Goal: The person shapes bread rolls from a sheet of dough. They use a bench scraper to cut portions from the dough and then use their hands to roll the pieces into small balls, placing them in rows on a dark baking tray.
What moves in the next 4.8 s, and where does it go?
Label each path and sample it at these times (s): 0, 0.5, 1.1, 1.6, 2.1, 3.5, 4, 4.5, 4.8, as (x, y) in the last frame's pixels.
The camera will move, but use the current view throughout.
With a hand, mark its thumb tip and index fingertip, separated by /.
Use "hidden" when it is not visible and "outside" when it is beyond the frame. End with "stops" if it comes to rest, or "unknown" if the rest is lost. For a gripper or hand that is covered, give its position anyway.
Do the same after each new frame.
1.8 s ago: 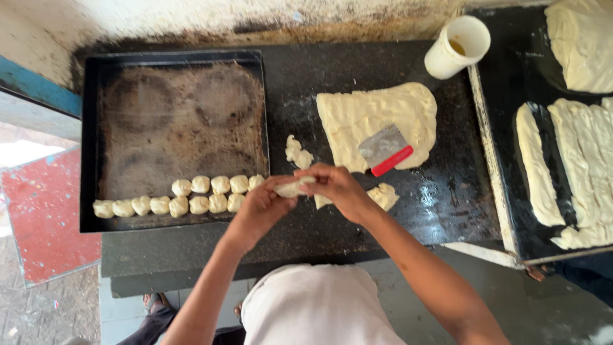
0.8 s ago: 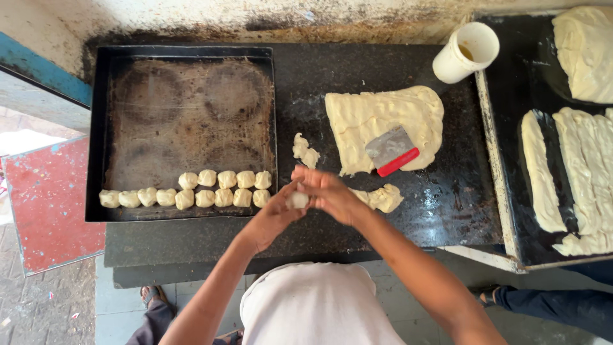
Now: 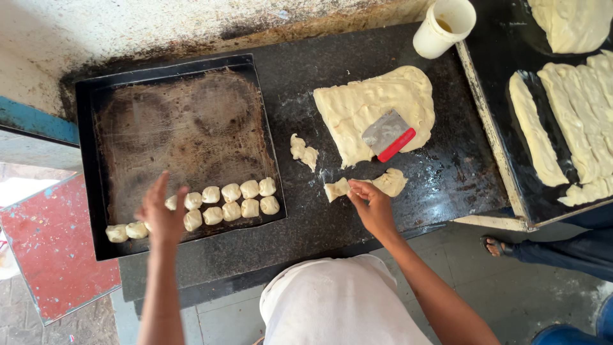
small dough ball: (336, 190) (315, 194) (294, 165) (317, 192) (291, 179) hidden (161, 197) stops
small dough ball: (369, 188) (369, 188) (369, 188) (369, 188) (369, 188) (369, 188) (359, 187) (311, 181) (302, 184)
left hand: (187, 192)/(168, 174) (309, 207)/(304, 179) (275, 175)/(274, 161) (297, 203)/(293, 178) (283, 204)/(281, 185) (226, 198)/(236, 182) (195, 205)/(181, 187) (305, 189)/(309, 174) (289, 187)/(295, 178)
right hand: (348, 196)/(349, 186) (322, 189)/(314, 178) (312, 189)/(309, 178) (299, 194)/(296, 181) (293, 190)/(285, 173) (323, 181)/(310, 178) (363, 202)/(364, 190) (321, 188)/(320, 161) (311, 193)/(306, 183)

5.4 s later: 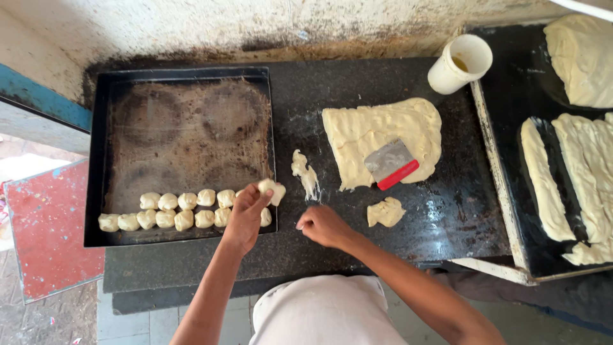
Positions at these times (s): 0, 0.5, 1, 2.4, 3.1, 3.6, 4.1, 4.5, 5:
bench scraper with red handle: (392, 164) (392, 164) (392, 164) (392, 164) (392, 164) (392, 164) (392, 164) (392, 164) (382, 184)
small dough ball: (272, 191) (302, 204) (291, 193) (274, 205) (143, 199) (138, 205) stops
lump of dough: (386, 212) (386, 212) (386, 212) (386, 212) (386, 212) (363, 216) (349, 211) (343, 211) (340, 212)
left hand: (270, 190)/(273, 182) (298, 211)/(299, 191) (287, 205)/(293, 187) (269, 207)/(279, 192) (142, 198)/(132, 188) (310, 234)/(310, 200) (317, 214)/(320, 210) (315, 218)/(314, 212) (313, 227)/(312, 215)
right hand: (302, 221)/(301, 215) (304, 199)/(304, 191) (299, 194)/(296, 176) (281, 216)/(273, 207) (373, 203)/(369, 197) (355, 223)/(362, 208) (385, 202)/(384, 199) (348, 214)/(349, 202) (388, 181)/(396, 178)

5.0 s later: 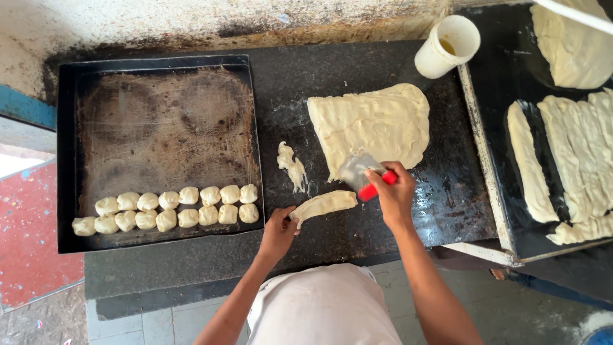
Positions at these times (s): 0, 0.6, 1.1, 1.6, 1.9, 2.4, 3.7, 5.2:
bench scraper with red handle: (364, 175) (351, 201) (377, 148) stops
small dough ball: hidden (297, 212) (285, 192) (282, 193) (274, 182) (260, 202) (84, 213) (84, 213)
small dough ball: hidden (324, 207) (324, 207) (324, 207) hidden hidden (249, 177) (274, 195)
left hand: (298, 219)/(296, 207) (298, 219)/(295, 213) (287, 197)/(287, 175) (285, 204)/(284, 187) (269, 189)/(271, 171) (247, 206)/(257, 188) (250, 183)/(248, 166) (277, 200)/(275, 190)
right hand: (372, 170)/(380, 167) (353, 179)/(360, 172) (292, 200)/(288, 188) (294, 195)/(285, 182) (291, 212)/(280, 199) (300, 193)/(281, 180) (292, 189)/(292, 184) (284, 214)/(285, 211)

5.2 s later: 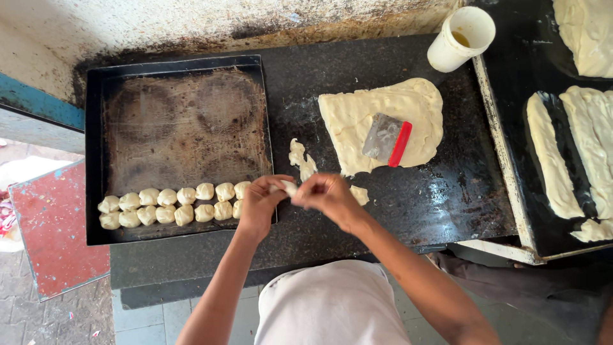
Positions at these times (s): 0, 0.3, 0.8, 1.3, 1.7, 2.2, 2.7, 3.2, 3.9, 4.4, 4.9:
small dough ball: (286, 188) (273, 178) (275, 177) (263, 194) (262, 172) stops
small dough ball: (359, 196) (359, 196) (359, 196) (359, 196) (359, 196) (360, 196) (272, 186) (304, 197) (298, 194) (290, 199) (257, 204)
left hand: (290, 193)/(288, 184) (275, 185)/(274, 178) (269, 182)/(274, 171) (267, 197)/(269, 167) (238, 161)/(225, 144) (289, 181)/(286, 166) (272, 189)/(271, 171) (301, 200)/(305, 186) (298, 212)/(300, 192) (280, 202)/(285, 184) (259, 204)/(260, 178)
right hand: (296, 207)/(297, 204) (307, 193)/(310, 172) (294, 204)/(285, 194) (278, 180)/(269, 162) (259, 173)/(250, 156) (354, 197)/(357, 191) (310, 177)/(310, 166) (311, 203)/(312, 175) (310, 199)/(302, 185) (298, 218)/(288, 207) (267, 222)/(261, 190)

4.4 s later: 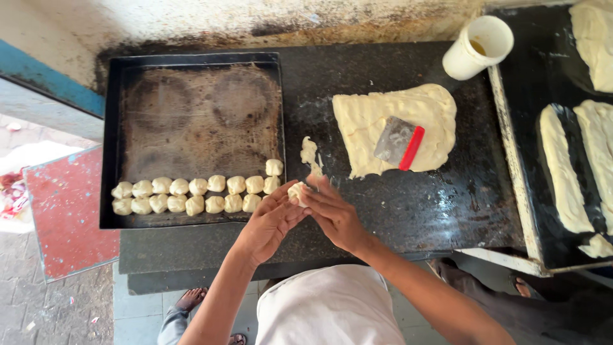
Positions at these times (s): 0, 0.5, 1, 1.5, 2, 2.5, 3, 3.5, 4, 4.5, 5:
bench scraper with red handle: (399, 144) (399, 144) (399, 144) (403, 142) (366, 77) (370, 132) (383, 133) (397, 103) (406, 175) (421, 116) (421, 116)
small dough ball: (299, 194) (266, 197) (264, 168) stops
long strip of dough: hidden hidden hidden hidden hidden (354, 137) (354, 137) (354, 137) (354, 137) (354, 137) (346, 172)
left hand: (289, 197)/(294, 180) (268, 197)/(270, 172) (252, 165)/(250, 148) (273, 187)/(263, 165) (297, 241)/(290, 224) (299, 245)/(290, 225) (299, 245)/(292, 225) (304, 246)/(295, 225) (302, 244)/(293, 224) (314, 239)/(311, 218) (319, 194)/(340, 197)
right hand: (306, 213)/(297, 202) (275, 215)/(271, 183) (293, 164)/(288, 148) (399, 146)/(434, 132) (367, 96)/(378, 81) (372, 130)/(379, 118) (385, 141)/(394, 124) (394, 105)/(402, 92) (400, 167)/(412, 155) (366, 117)/(370, 102) (341, 200)/(345, 182)

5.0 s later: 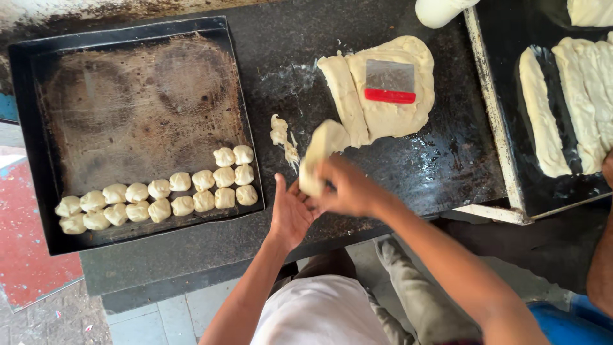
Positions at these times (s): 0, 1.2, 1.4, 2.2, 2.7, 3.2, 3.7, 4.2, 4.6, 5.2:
bench scraper with red handle: (390, 82) (390, 82) (390, 82) (314, 180) (336, 175) (384, 160) (438, 156) (396, 103) (370, 102) (370, 102)
long strip of dough: (319, 156) (371, 179) (368, 183) (375, 183) (374, 194) stops
small piece of dough: hidden hidden hidden hidden (297, 211) (281, 207) (291, 214) (287, 194) (266, 172) (239, 142)
left hand: (292, 181)/(315, 179) (309, 197)/(304, 182) (297, 204)/(297, 186) (300, 207)/(294, 200) (294, 224)/(293, 213) (277, 219)/(273, 195) (287, 223)/(281, 195) (287, 199)/(286, 177) (266, 180)/(267, 158) (249, 156)/(244, 147)
right hand: (317, 186)/(319, 166) (344, 212)/(324, 189) (335, 202)/(323, 191) (314, 178)/(323, 169) (335, 162)/(348, 151) (383, 150)/(395, 138) (429, 141)/(443, 139) (402, 111)/(441, 89) (276, 213)/(271, 195) (290, 205)/(288, 194)

